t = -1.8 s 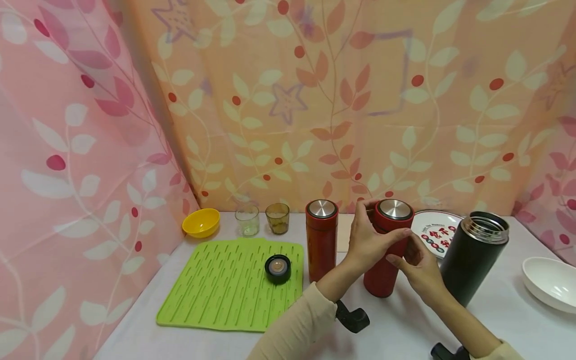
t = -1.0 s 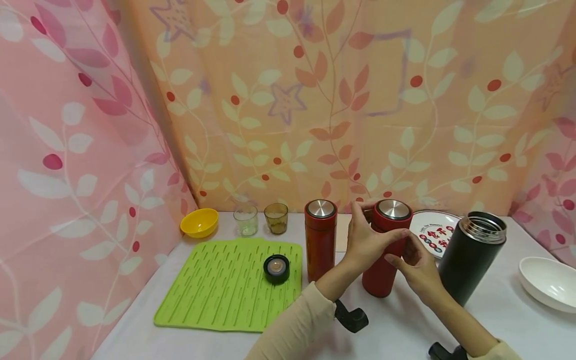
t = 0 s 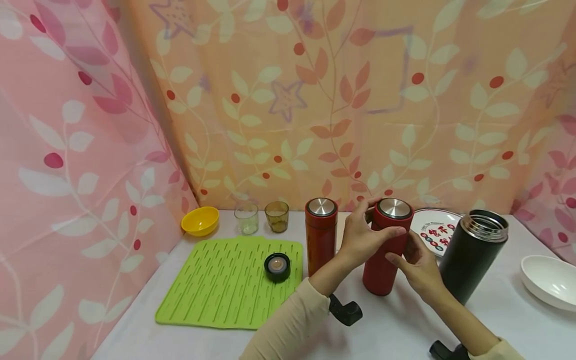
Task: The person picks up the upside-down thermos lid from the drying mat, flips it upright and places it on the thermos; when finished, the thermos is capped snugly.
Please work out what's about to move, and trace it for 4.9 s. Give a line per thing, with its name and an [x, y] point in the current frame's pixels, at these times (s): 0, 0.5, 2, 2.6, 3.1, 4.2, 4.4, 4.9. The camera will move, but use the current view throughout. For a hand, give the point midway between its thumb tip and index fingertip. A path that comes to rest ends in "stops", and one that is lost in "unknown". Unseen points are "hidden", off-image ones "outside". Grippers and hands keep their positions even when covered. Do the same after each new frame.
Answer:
black thermos lid: [277, 266] [277, 266] [277, 266] [277, 265] [277, 245] [350, 251] stops
left hand: [395, 212] [393, 211] [275, 258] [275, 266] [275, 246] [344, 254] [339, 244] [337, 249]
right hand: [394, 239] [394, 239] [394, 239] [394, 239] [414, 240] [364, 245] stops

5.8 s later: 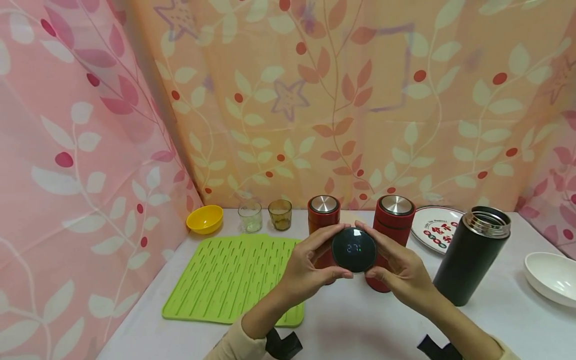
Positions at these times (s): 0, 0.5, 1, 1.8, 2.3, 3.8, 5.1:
black thermos lid: [354, 249] [348, 244] [388, 233] [485, 220] [494, 213] [490, 217] [489, 217]
left hand: [347, 251] [343, 244] [382, 231] [486, 214] [500, 210] [490, 211] [493, 215]
right hand: [365, 251] [448, 228] [504, 236] [485, 246] stops

